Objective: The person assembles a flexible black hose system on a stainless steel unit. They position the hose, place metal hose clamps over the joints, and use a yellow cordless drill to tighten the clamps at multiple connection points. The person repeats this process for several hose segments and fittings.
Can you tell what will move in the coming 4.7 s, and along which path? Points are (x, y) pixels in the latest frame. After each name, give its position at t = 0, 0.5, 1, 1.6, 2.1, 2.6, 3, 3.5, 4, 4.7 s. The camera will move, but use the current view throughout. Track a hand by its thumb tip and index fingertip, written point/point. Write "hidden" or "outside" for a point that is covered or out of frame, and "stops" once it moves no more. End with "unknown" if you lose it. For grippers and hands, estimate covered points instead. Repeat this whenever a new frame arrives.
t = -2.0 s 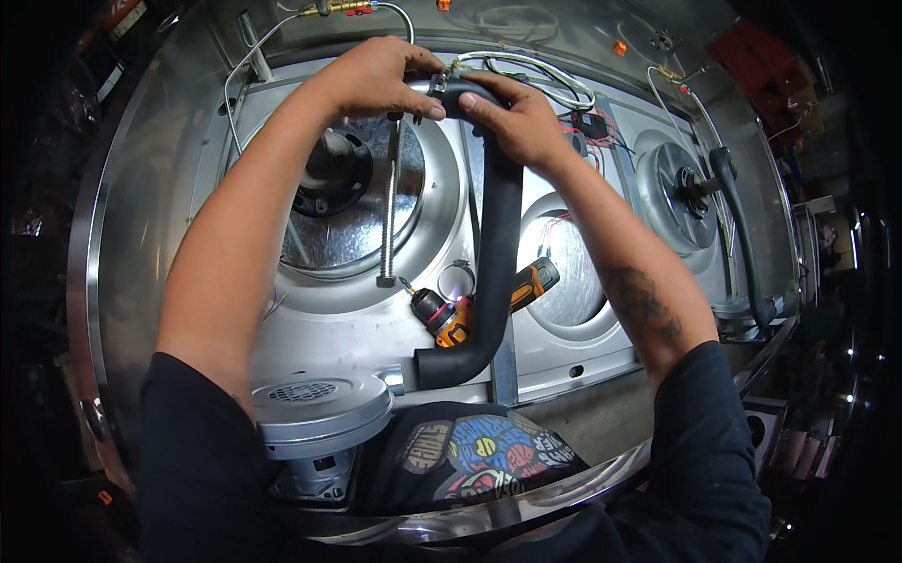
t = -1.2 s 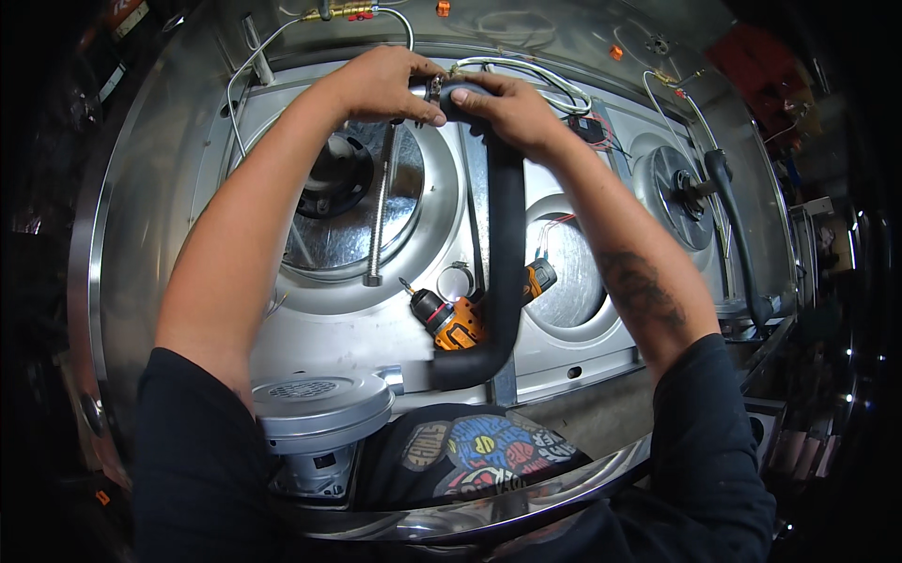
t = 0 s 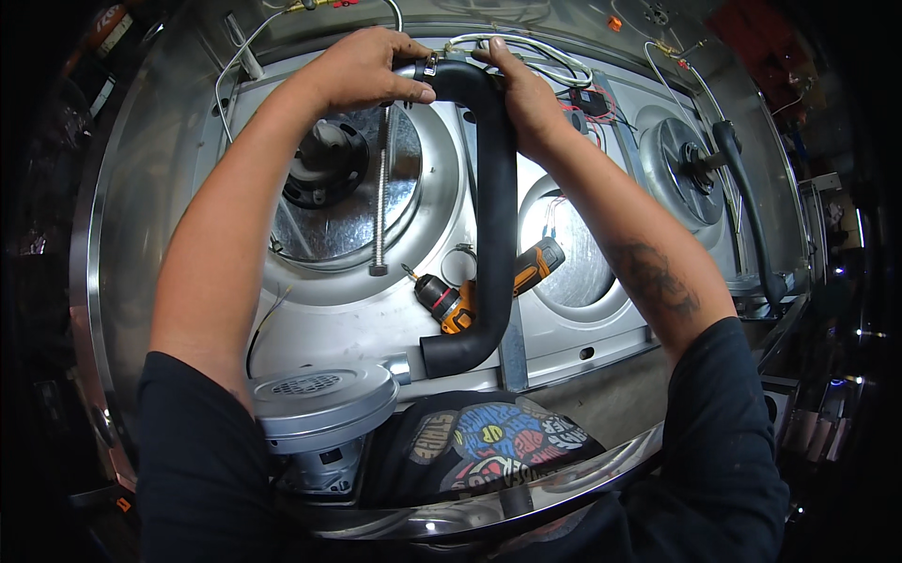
black rubber hose: (498, 214) (501, 214) (505, 210) (506, 208) (514, 200) (510, 239) (514, 257) (512, 242) stops
yellow cordless drill: (458, 308) (458, 308) (458, 308) (462, 305) (622, 242) (500, 178) (480, 153) (484, 145) (467, 148) (469, 146)
right hand: (486, 43)/(460, 65) (426, 69)/(427, 61) (550, 194)/(526, 168) (520, 302)/(498, 292) (678, 238)/(648, 208) (569, 219)/(545, 126) (546, 192)/(518, 103) (540, 189)/(516, 102) stops

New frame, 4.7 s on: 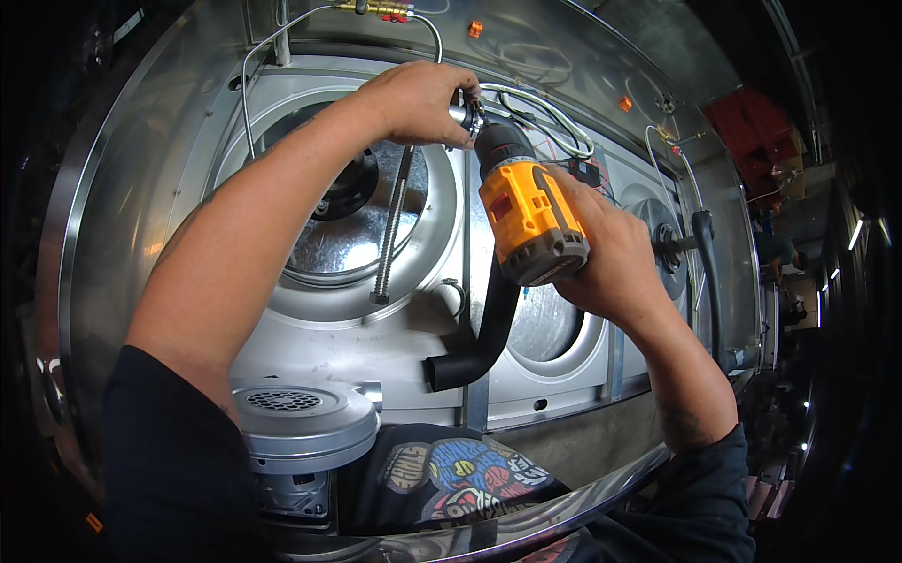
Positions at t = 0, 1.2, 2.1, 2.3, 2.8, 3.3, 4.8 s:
black rubber hose: (502, 296) (511, 251) (510, 255) (510, 252) stops
yellow cordless drill: (528, 214) (540, 197) (533, 196) (538, 187) (539, 171) (544, 163) (545, 156)
left hand: (462, 145)/(465, 98) (468, 102)/(470, 103) (462, 102)/(468, 100) (464, 100)/(467, 97) (460, 92)/(469, 81) (468, 88)/(472, 85) (474, 89)/(480, 88)
right hand: (546, 248)/(546, 166) (563, 233)/(554, 153) (583, 216)/(552, 143) (580, 199)/(550, 138) (592, 172)/(555, 128) (601, 154)/(554, 117) (606, 151)/(547, 109)

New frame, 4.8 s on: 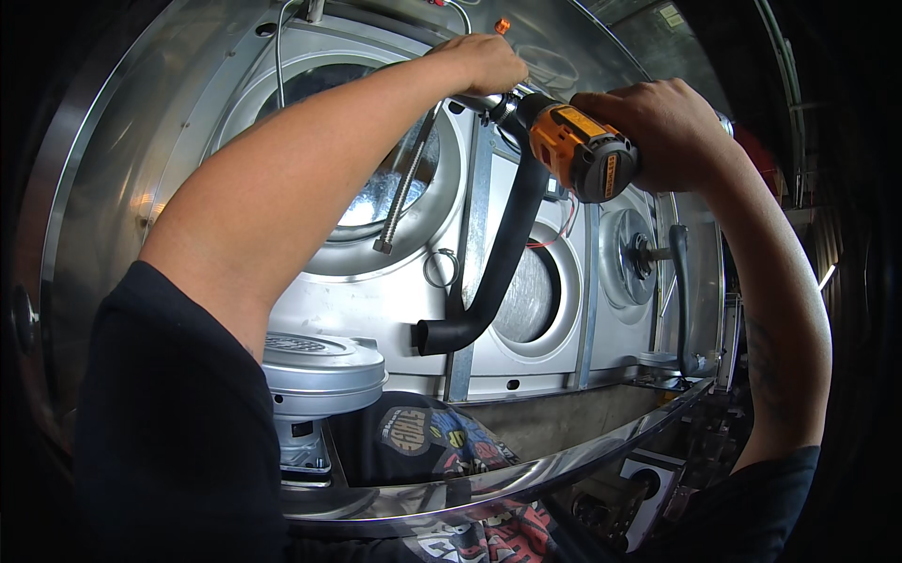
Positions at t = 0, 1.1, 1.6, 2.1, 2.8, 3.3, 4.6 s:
black rubber hose: (516, 225) (518, 228) (518, 228) (518, 228) (520, 225) (509, 216) (527, 256)
yellow cordless drill: (575, 145) (648, 151) (519, 212) (508, 215) (515, 220) stops
metal hose clamp: (441, 269) (441, 269) (441, 269) (438, 274) (457, 286) (521, 298) (515, 396)
left hand: (505, 77)/(507, 78) (501, 86)/(494, 85) (507, 96)/(510, 77) (421, 279)/(413, 279) (442, 302)/(427, 287) (494, 319)/(493, 302) (470, 366)/(485, 375)
right hand: (619, 153)/(577, 108) (624, 188)/(628, 134) (523, 225)/(515, 189) (512, 233)/(508, 194) (508, 111)/(489, 105) (522, 325)/(500, 279) (539, 413)/(515, 361)

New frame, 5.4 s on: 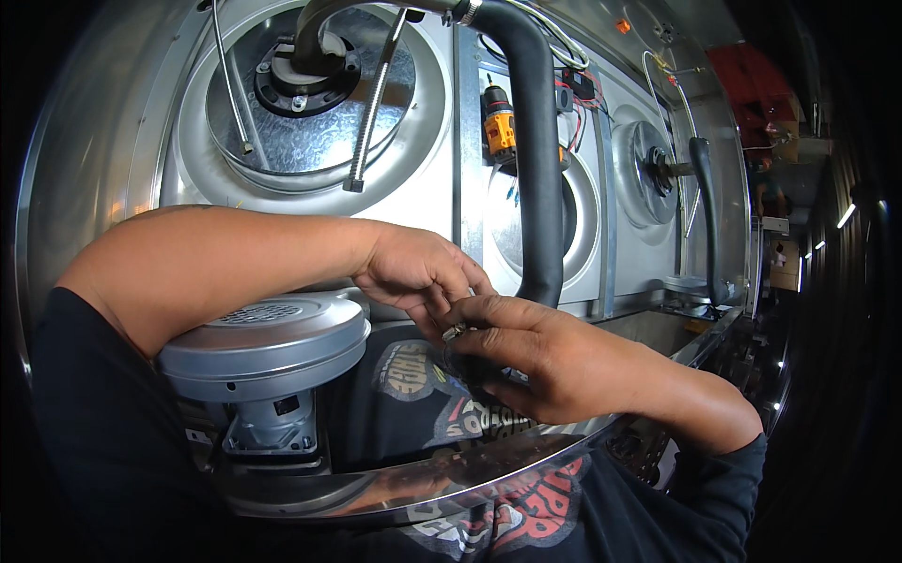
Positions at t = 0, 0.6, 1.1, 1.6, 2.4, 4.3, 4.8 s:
black rubber hose: (540, 176) (532, 174) (537, 177) (533, 168) (502, 141) (486, 165) (487, 151)
metal hose clamp: (462, 343) (473, 333) (445, 327) (469, 322) (405, 282) (403, 290) (399, 279)
left hand: (463, 318)/(489, 319) (447, 336)/(477, 323) (441, 333)/(464, 323) (471, 342)/(485, 304) (403, 312)/(411, 269) (416, 316)/(390, 281) (418, 316)/(400, 278)
right hand: (495, 394)/(446, 343) (509, 357)/(482, 279) (498, 353)/(500, 298) (482, 346)/(498, 299) (498, 240)/(516, 219) (484, 311)/(475, 287) (417, 283)/(419, 272)

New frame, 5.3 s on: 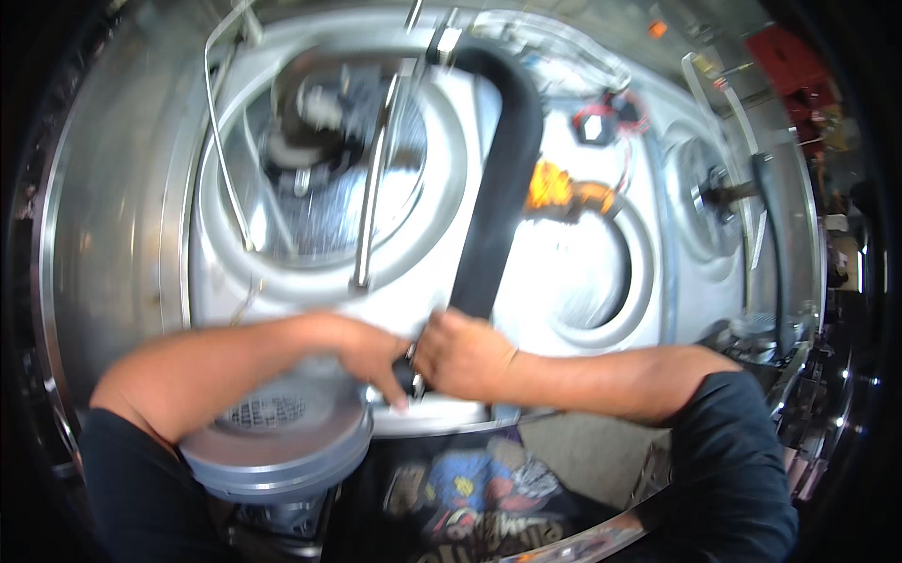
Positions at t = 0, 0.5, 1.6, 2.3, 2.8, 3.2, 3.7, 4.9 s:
black rubber hose: (500, 197) (495, 196) (475, 169) (489, 196) (488, 216) (489, 209) (488, 210) (488, 219)
metal hose clamp: (416, 363) (414, 358) (406, 346) (421, 364) (429, 372) (424, 374) (424, 374) (407, 381)
left hand: (406, 409)/(422, 382) (403, 400)/(416, 348) (389, 431)/(377, 416) (409, 368)/(406, 358) (406, 377)/(389, 357) (374, 397)/(379, 370) stops
right hand: (432, 363)/(435, 351) (428, 359)/(430, 344) (429, 334)/(428, 322) (446, 352)/(439, 338) (456, 354)/(441, 341) (459, 352)/(441, 339) (464, 357)/(442, 342) (453, 358)/(435, 343)

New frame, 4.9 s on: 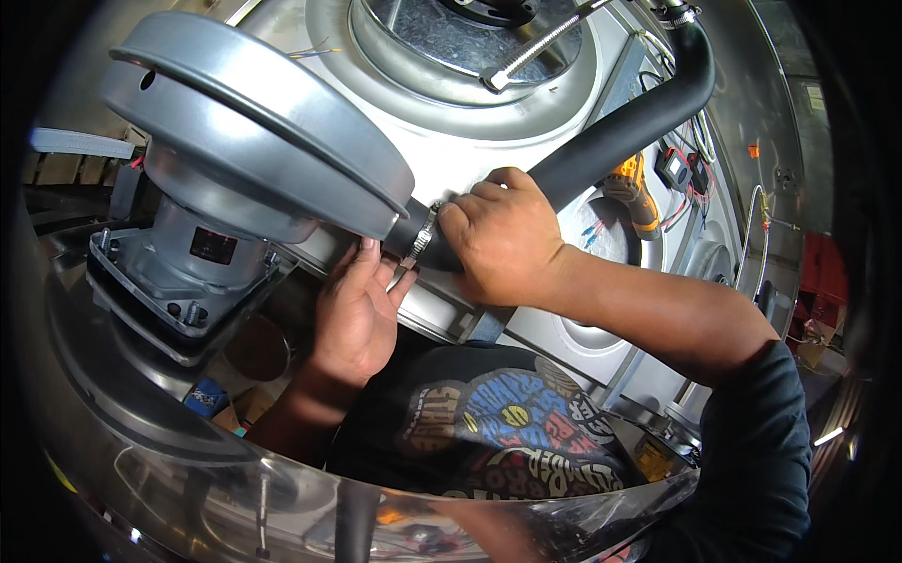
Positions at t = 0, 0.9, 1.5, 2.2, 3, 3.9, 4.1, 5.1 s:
black rubber hose: (603, 146) (604, 135) (602, 132) (603, 140) (603, 150) (611, 129) stops
metal hose clamp: (421, 238) (437, 228) (437, 228) (437, 228) (437, 228) (409, 223) (408, 220) (397, 215)
left hand: (365, 234)/(387, 219) (356, 240)/(375, 230) (346, 233)/(378, 227) (355, 235)/(383, 228) (365, 230)/(392, 228) (376, 210)/(389, 203) (394, 227)/(414, 205) (426, 225)/(427, 194)
right hand: (468, 253)/(462, 226) (465, 251)/(449, 207) (464, 245)/(449, 200) (463, 244)/(451, 217) (461, 249)/(456, 231) (485, 239)/(474, 193) (480, 246)/(481, 210) (469, 237)/(470, 212)

